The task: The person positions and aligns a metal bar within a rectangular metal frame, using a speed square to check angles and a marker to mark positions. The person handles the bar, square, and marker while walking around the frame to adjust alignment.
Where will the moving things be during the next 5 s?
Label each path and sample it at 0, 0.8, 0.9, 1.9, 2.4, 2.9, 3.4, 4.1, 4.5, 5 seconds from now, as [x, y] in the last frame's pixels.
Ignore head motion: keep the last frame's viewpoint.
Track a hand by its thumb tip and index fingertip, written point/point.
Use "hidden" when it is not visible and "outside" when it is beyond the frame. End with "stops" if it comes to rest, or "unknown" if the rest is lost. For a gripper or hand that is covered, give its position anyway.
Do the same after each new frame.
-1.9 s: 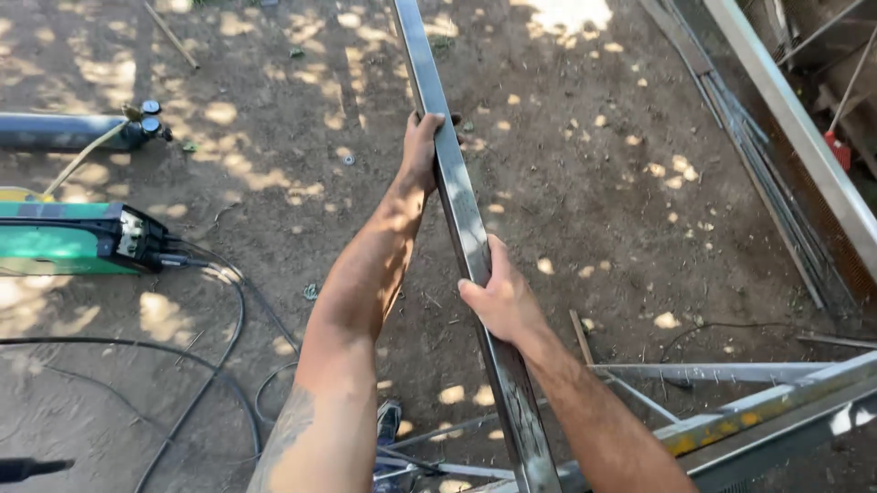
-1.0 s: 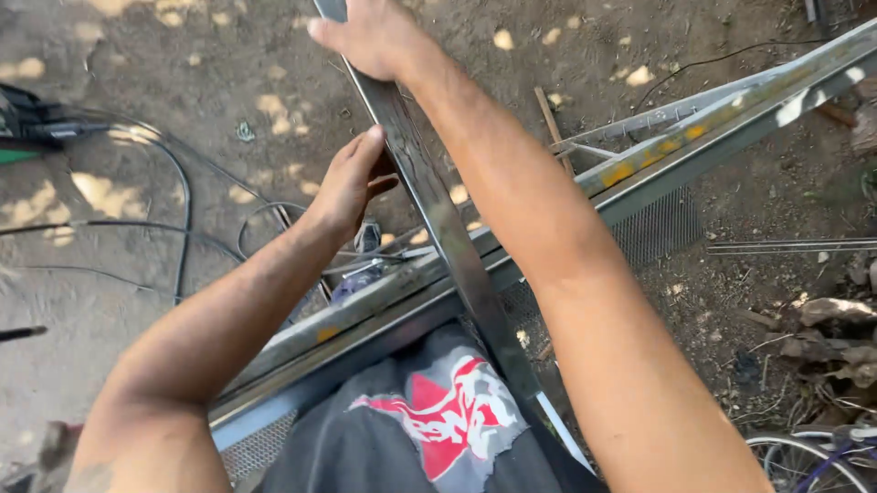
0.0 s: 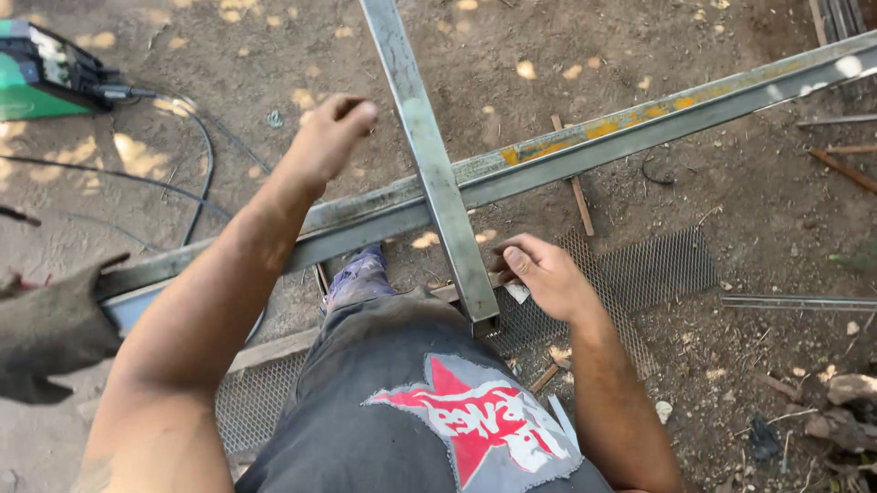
long square steel bar: [411, 103] [366, 42] [360, 24] [392, 104] [392, 104] hidden hidden hidden hidden hidden
left hand: [380, 112]/[376, 110] [405, 240]/[389, 207] [409, 235]/[398, 198] [389, 232]/[377, 194] [660, 373]/[666, 349] [821, 336]/[824, 320] outside outside outside outside
right hand: [506, 245]/[493, 248] [459, 275]/[442, 281] [459, 270]/[442, 292] [487, 279]/[463, 273] [589, 369]/[575, 351] [779, 358]/[745, 346] outside outside outside outside

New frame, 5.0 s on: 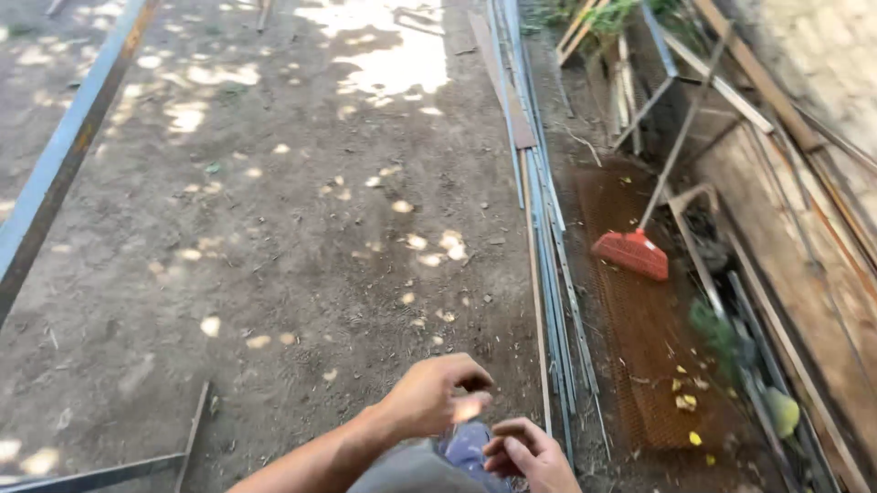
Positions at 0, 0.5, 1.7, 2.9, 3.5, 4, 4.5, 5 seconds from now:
left hand: [489, 392]/[489, 386] [537, 133]/[534, 133] outside outside outside outside outside outside
right hand: [506, 432]/[495, 429] [549, 157]/[540, 160] outside outside outside outside outside outside

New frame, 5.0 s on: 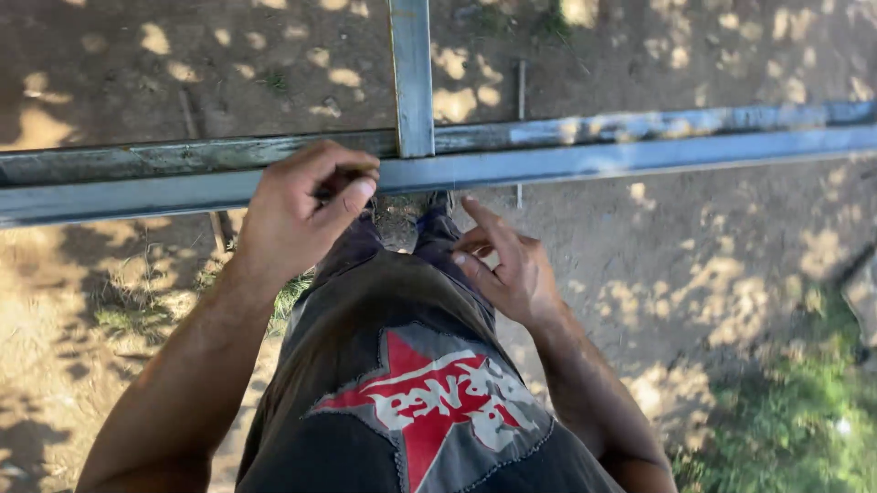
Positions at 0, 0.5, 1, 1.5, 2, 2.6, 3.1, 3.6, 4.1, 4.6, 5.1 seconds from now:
long square steel bar: [412, 68] [403, 61] [446, 58] [453, 58] [455, 64] [456, 62] [455, 57] outside stops
left hand: [368, 180]/[375, 162] [418, 76]/[399, 54] [460, 73]/[445, 60] [462, 48]/[445, 56] [463, 40]/[454, 51] [465, 51]/[455, 53] [468, 55]/[454, 50] [432, 146]/[420, 143] [253, 390]/[258, 357] outside/[68, 470] outside
right hand: [457, 253]/[468, 204] [484, 191]/[513, 142] [486, 185]/[511, 143] [485, 186]/[512, 142] [484, 183]/[510, 142] [484, 185]/[508, 141] [487, 188]/[511, 141] [491, 208]/[512, 143] [291, 406]/[284, 366] outside outside

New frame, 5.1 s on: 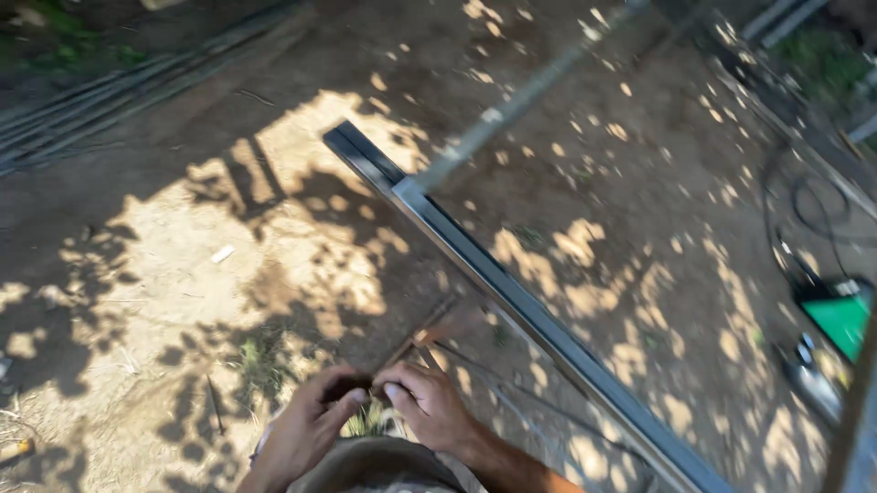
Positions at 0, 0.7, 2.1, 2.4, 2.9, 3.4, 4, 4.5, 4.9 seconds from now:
left hand: [363, 394]/[372, 386] [173, 60]/[192, 64] outside outside outside outside outside outside outside
right hand: [390, 388]/[376, 389] [214, 88]/[214, 94] outside outside outside outside outside outside outside

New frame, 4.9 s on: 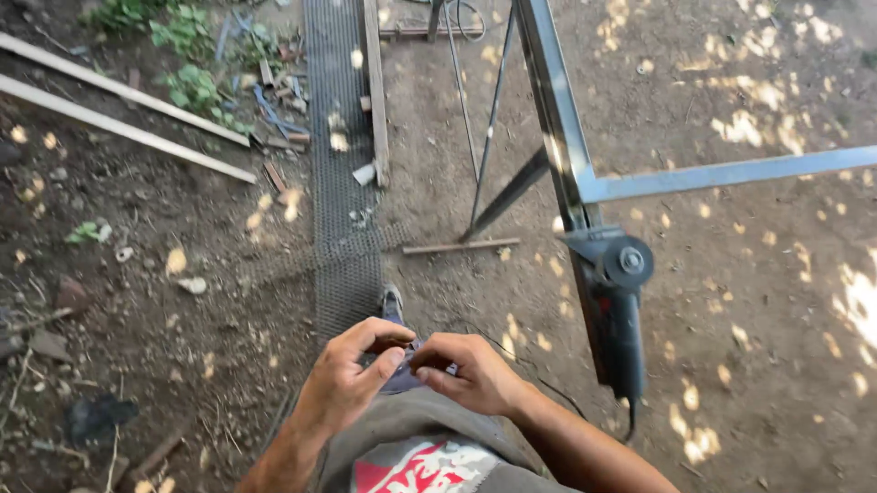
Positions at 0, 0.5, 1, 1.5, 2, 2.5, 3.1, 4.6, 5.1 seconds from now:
left hand: [396, 351]/[409, 338] [361, 142]/[377, 143] [374, 17]/[388, 26] outside outside outside outside outside outside
right hand: [416, 371]/[413, 368] [373, 139]/[371, 144] [382, 21]/[381, 17] outside outside outside outside outside outside

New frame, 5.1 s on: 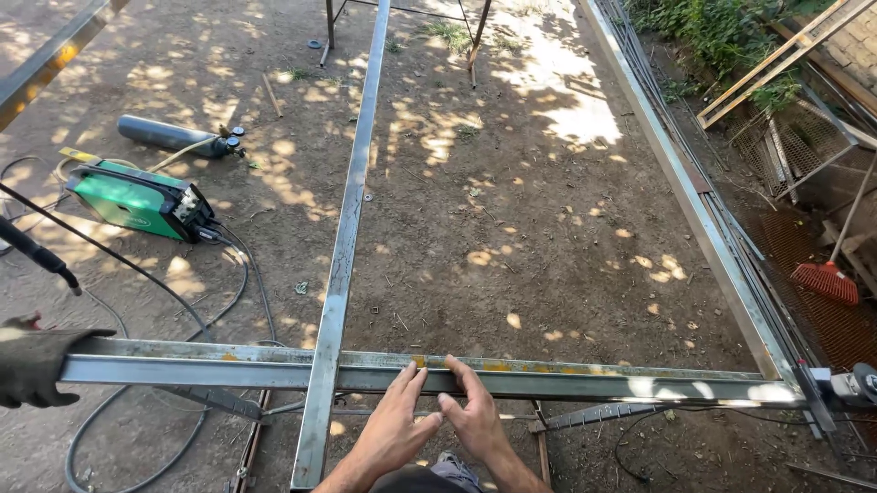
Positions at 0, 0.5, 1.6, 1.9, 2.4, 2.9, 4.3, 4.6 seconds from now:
left hand: [437, 416]/[423, 369] [447, 441]/[434, 387] [444, 446]/[436, 397] stops

